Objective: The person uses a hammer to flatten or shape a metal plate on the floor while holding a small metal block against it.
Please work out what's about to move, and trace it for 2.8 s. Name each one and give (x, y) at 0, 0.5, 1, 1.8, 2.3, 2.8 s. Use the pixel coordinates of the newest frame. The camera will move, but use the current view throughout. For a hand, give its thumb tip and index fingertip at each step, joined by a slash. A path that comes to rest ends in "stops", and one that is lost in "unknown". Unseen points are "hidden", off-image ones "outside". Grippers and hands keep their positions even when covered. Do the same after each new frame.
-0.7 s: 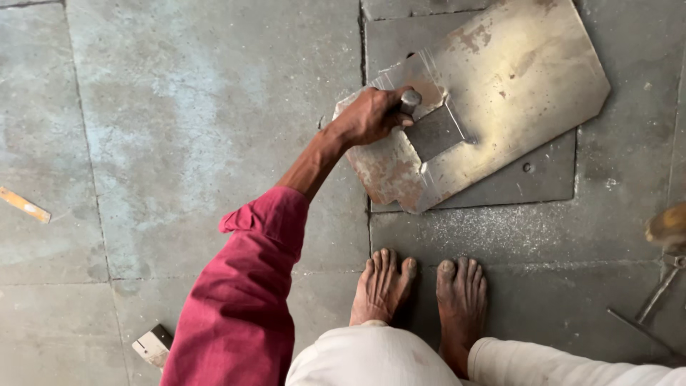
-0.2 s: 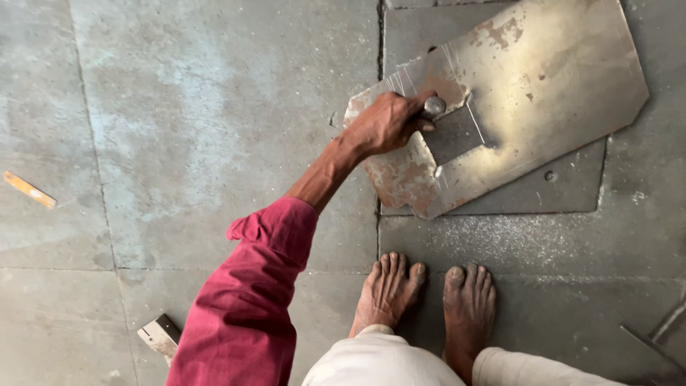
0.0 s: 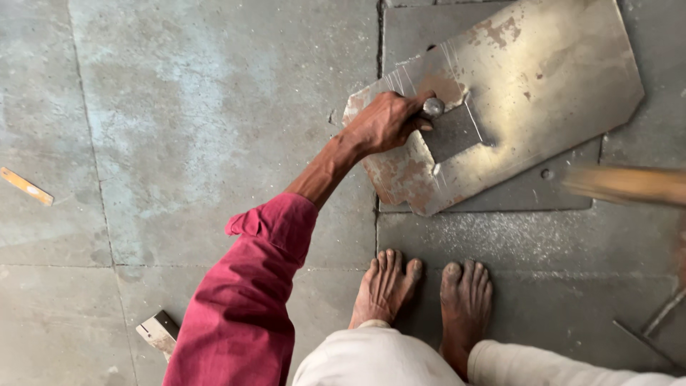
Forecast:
rusty metal plate with square hole: (504, 104) (504, 104) (516, 74) (502, 113) (503, 117) (514, 120)
wooden-handled hammer: (630, 184) (540, 242) (515, 262) (466, 154) (460, 165) (481, 135)
short steel chisel: (430, 108) (318, 140) (231, 202) stops
left hand: (428, 124)/(424, 112) (339, 144)/(321, 146) (349, 96)/(341, 88) (399, 196)/(408, 169) (402, 196)/(409, 168) (413, 161)/(409, 78)
right hand: (452, 273)/(460, 259) (539, 306)/(545, 296) (513, 313)/(515, 313) (499, 205)/(501, 173) (487, 208)/(486, 176) (505, 187)/(505, 153)

